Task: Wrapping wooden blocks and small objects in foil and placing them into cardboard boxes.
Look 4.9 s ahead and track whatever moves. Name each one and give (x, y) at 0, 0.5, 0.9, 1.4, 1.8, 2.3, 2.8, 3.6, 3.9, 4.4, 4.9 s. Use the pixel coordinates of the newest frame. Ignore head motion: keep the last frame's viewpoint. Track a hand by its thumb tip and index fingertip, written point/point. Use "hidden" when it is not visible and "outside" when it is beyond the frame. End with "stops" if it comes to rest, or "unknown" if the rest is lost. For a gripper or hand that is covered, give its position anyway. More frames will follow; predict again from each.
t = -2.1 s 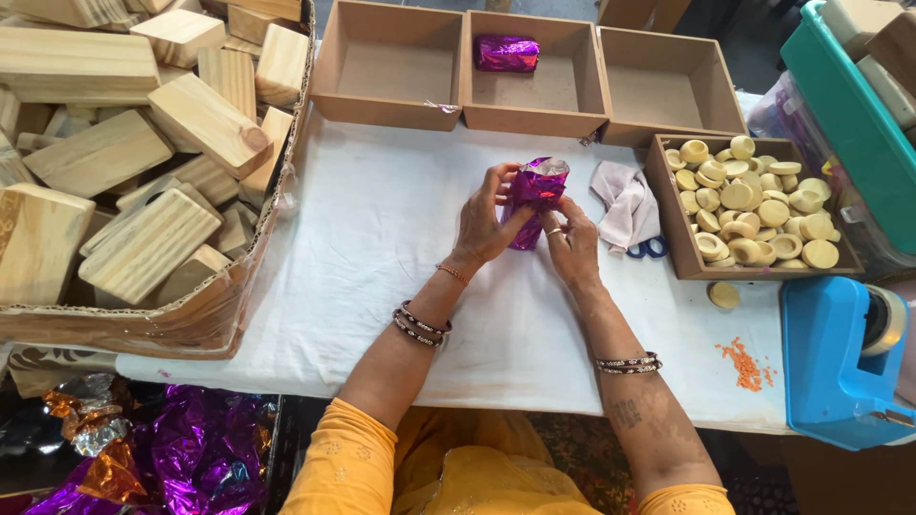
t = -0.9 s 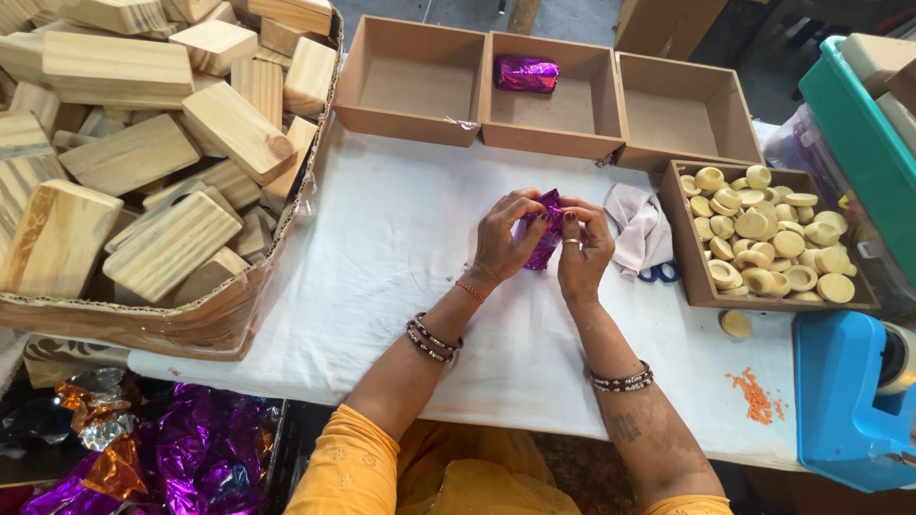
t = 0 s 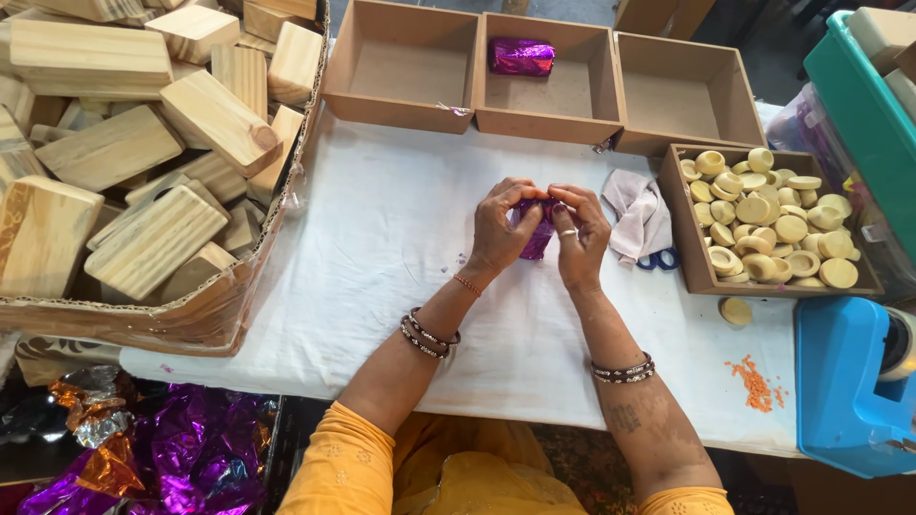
right hand: (557, 205)/(553, 192) (554, 212)/(558, 202) (560, 214)/(569, 202) (555, 212)/(559, 202) (557, 218)/(560, 203) (552, 211)/(554, 202) (551, 215)/(550, 195) (563, 209)/(566, 200) (581, 210)/(582, 201) (692, 344)/(694, 340) outside

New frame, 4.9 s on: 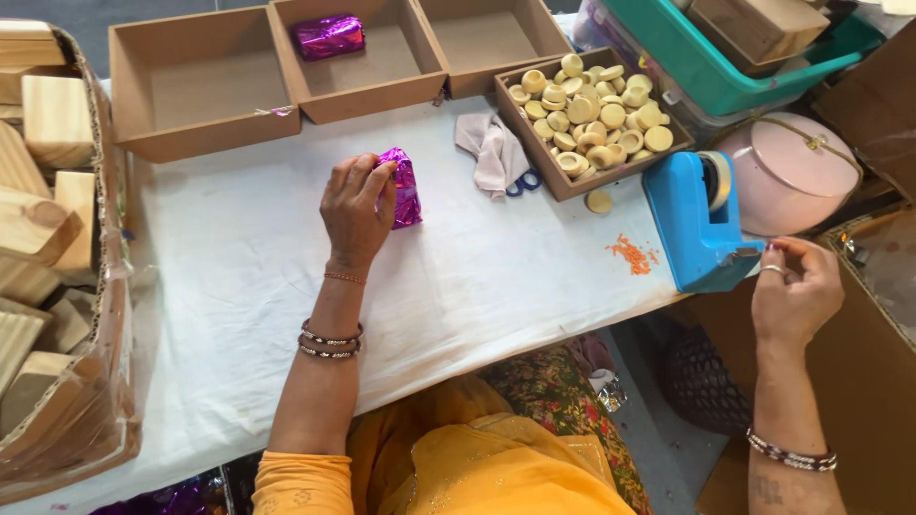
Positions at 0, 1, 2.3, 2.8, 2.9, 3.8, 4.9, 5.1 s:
right hand: (778, 250)/(778, 246) (753, 237)/(761, 240) (749, 270)/(754, 269) (751, 267)/(755, 270) (749, 269)/(755, 269) (753, 271)/(756, 274) (756, 266)/(765, 268) (756, 269)/(765, 272)

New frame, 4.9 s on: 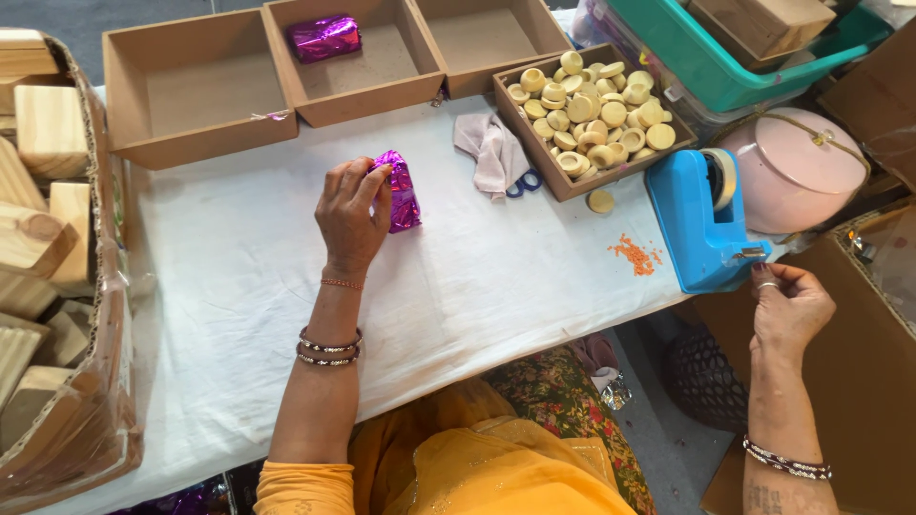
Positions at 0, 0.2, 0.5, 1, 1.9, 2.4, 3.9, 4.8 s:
left hand: (385, 177)/(386, 168) (383, 178)/(384, 169) (386, 179)/(389, 169) (392, 181)/(394, 171) (395, 187)/(397, 180) (399, 189)/(396, 182) (408, 196)/(382, 151) (366, 167)/(363, 163)
right hand: (757, 264)/(765, 266) (757, 266)/(766, 270) (762, 271)/(769, 276) (759, 273)/(767, 279) (460, 185)/(460, 187) (415, 163)/(419, 174) (448, 164)/(438, 187) (419, 210)/(418, 158)

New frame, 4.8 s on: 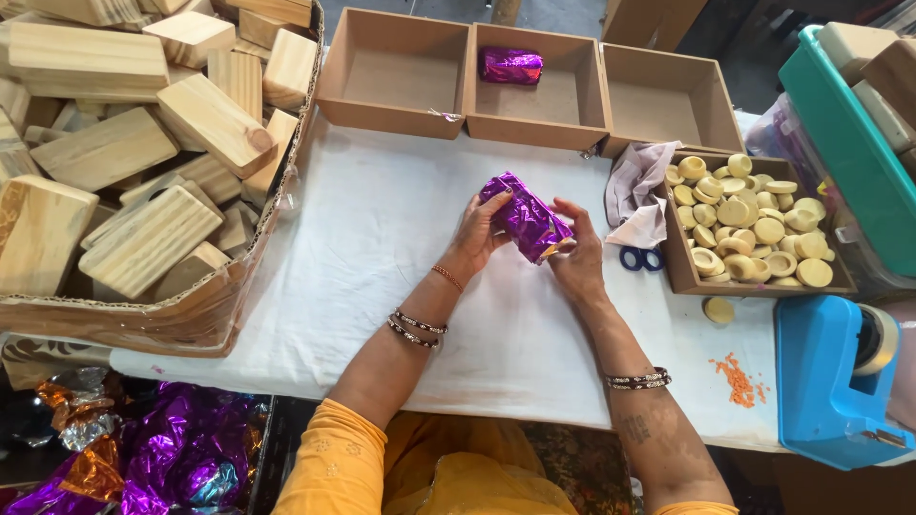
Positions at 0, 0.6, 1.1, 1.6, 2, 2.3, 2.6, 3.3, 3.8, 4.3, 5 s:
wooden block wrapped in purple foil: (525, 217) (555, 215) (546, 222) (546, 223) (549, 220) (547, 220) (538, 207) (542, 207) (538, 214) (535, 221) (533, 210)
left hand: (505, 192)/(502, 187) (523, 197)/(523, 205) (542, 217)/(540, 189) (549, 217)/(532, 189) (563, 245)/(536, 194) (556, 240)/(541, 204) (541, 221)/(527, 192) (541, 223)/(522, 187) (535, 225)/(521, 198) (536, 215)/(522, 196) (538, 227)/(524, 194)
right hand: (536, 247)/(556, 201) (548, 233)/(573, 205) (542, 235)/(555, 213) (581, 216)/(579, 200) (575, 204)/(572, 193) (594, 211)/(595, 196) (540, 220)/(554, 205) (597, 201)/(595, 197) (573, 212)/(571, 209) (568, 215)/(569, 205) (555, 216)/(582, 191)

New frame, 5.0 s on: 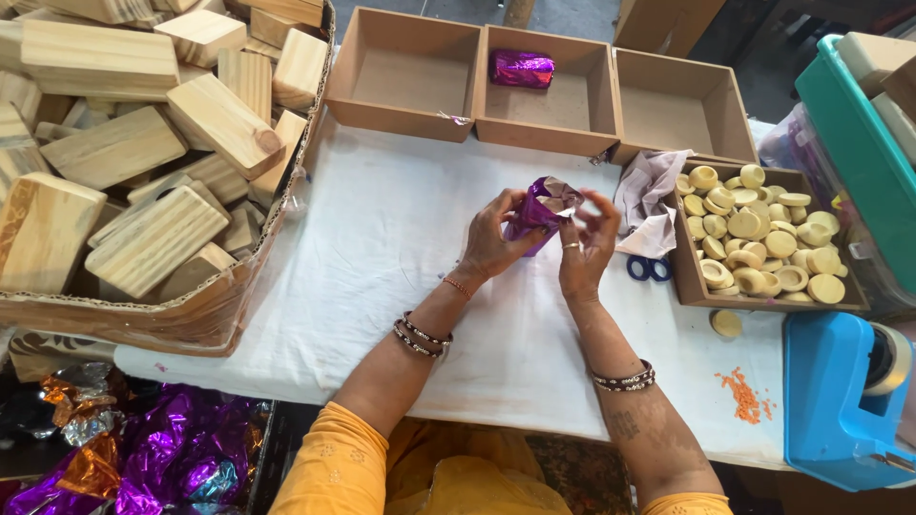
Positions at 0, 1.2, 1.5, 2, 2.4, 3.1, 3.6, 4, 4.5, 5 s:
left hand: (546, 231)/(532, 197) (545, 233)/(536, 196) (545, 220)/(519, 193) (531, 224)/(532, 201) (535, 225)/(531, 209) (535, 223)/(527, 190) (538, 228)/(548, 199) (538, 228)/(548, 213) (538, 224)/(542, 216) (535, 218)/(535, 207)
right hand: (563, 220)/(591, 196) (572, 217)/(576, 215) (572, 218)/(566, 218) (584, 217)/(566, 212) (583, 224)/(563, 212) (557, 224)/(549, 214) (554, 225)/(568, 197) (555, 227)/(559, 216) (550, 224)/(554, 217) (551, 222)/(553, 210)

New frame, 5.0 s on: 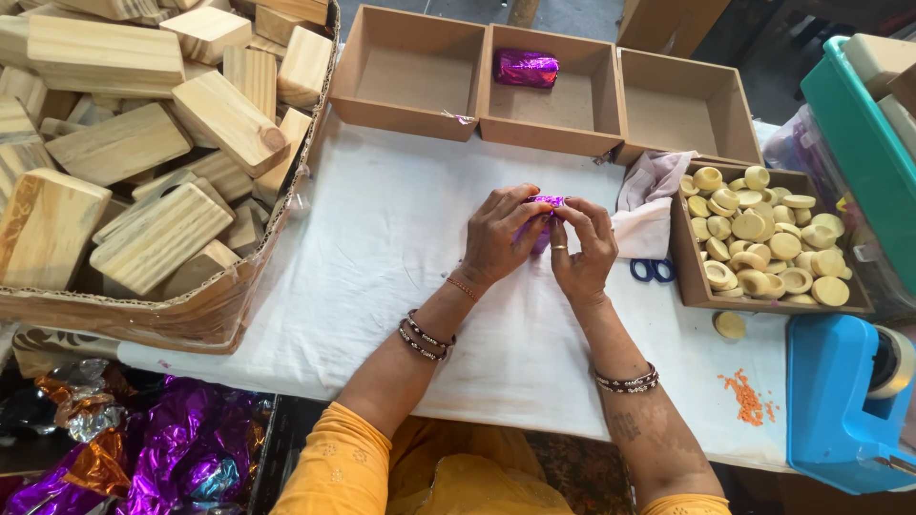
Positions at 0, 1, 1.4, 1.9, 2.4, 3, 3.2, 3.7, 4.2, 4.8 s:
right hand: (556, 220)/(559, 208) (556, 222)/(559, 202) (556, 219)/(560, 205) (562, 219)/(558, 195) (559, 214)/(557, 201) (615, 209)/(616, 202) (651, 255)/(657, 247) (902, 440)/(908, 434) outside/(909, 433) outside

